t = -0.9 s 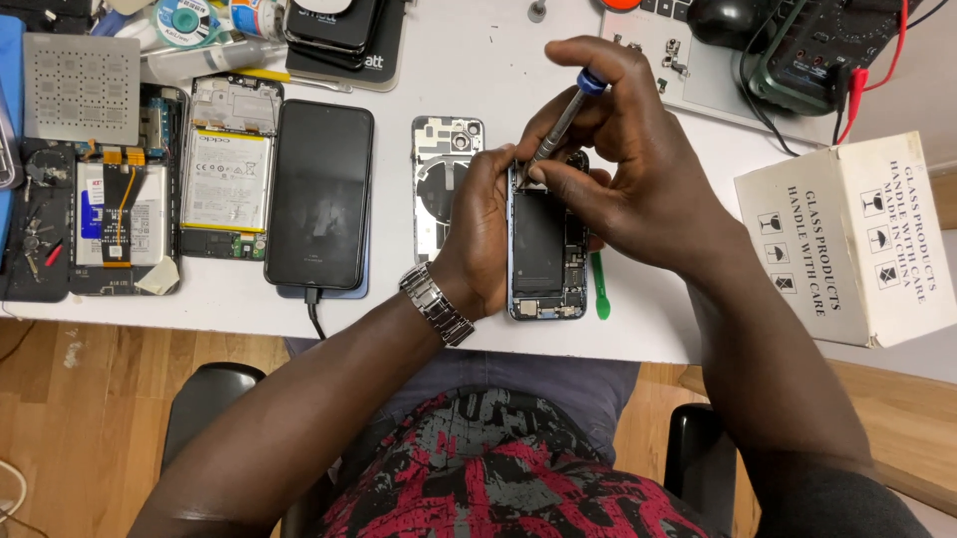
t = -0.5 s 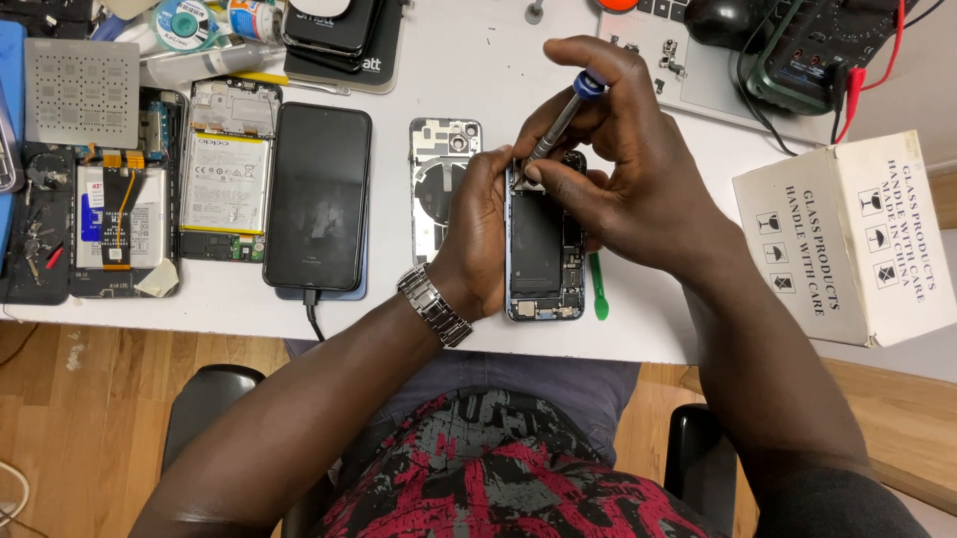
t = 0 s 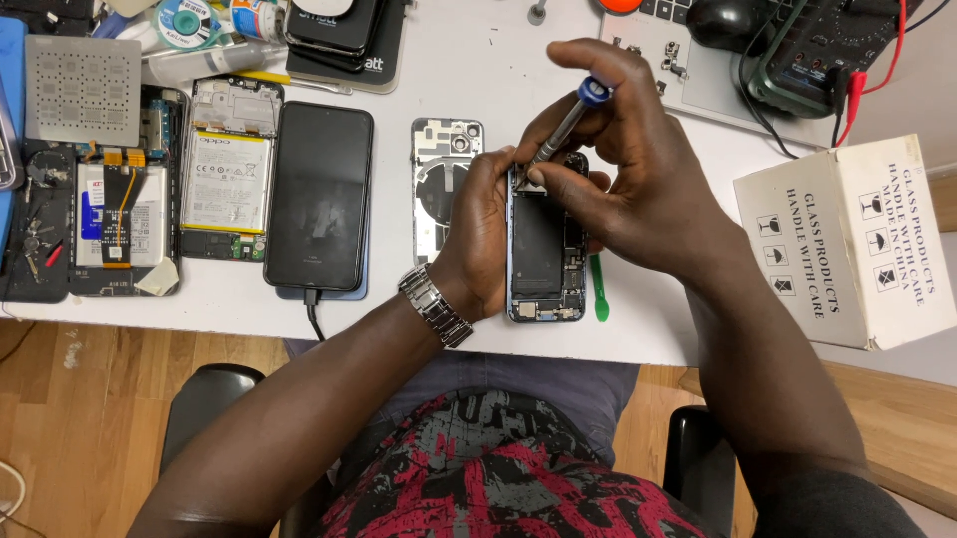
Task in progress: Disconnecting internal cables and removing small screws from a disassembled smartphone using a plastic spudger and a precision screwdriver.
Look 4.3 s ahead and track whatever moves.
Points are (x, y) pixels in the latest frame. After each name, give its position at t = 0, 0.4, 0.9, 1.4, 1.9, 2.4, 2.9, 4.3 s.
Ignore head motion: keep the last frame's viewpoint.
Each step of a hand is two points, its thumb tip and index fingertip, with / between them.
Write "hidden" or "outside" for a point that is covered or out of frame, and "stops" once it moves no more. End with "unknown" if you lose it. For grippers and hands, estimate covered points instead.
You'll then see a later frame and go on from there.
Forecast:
blue-capped precision screwdriver: (565, 126) (578, 111) (543, 11) (539, 25) (584, 39) (614, 129) (618, 138) hidden
green plastic spudger: (598, 279) (598, 279) (598, 279) (598, 279) (598, 279) (598, 279) (607, 283) (644, 83)
left hand: (513, 144)/(579, 152) (512, 146)/(587, 165) (511, 151)/(573, 145) (513, 150)/(573, 149) (513, 150)/(580, 146) (516, 147)/(584, 149) (521, 146)/(593, 146) (530, 148)/(602, 175)
right hand: (533, 168)/(554, 59) (536, 157)/(575, 38) (523, 45)/(526, 30) (526, 43)/(527, 41) (583, 86)/(601, 75) (635, 154)/(629, 130) (606, 239)/(622, 233) (604, 93)/(577, 135)

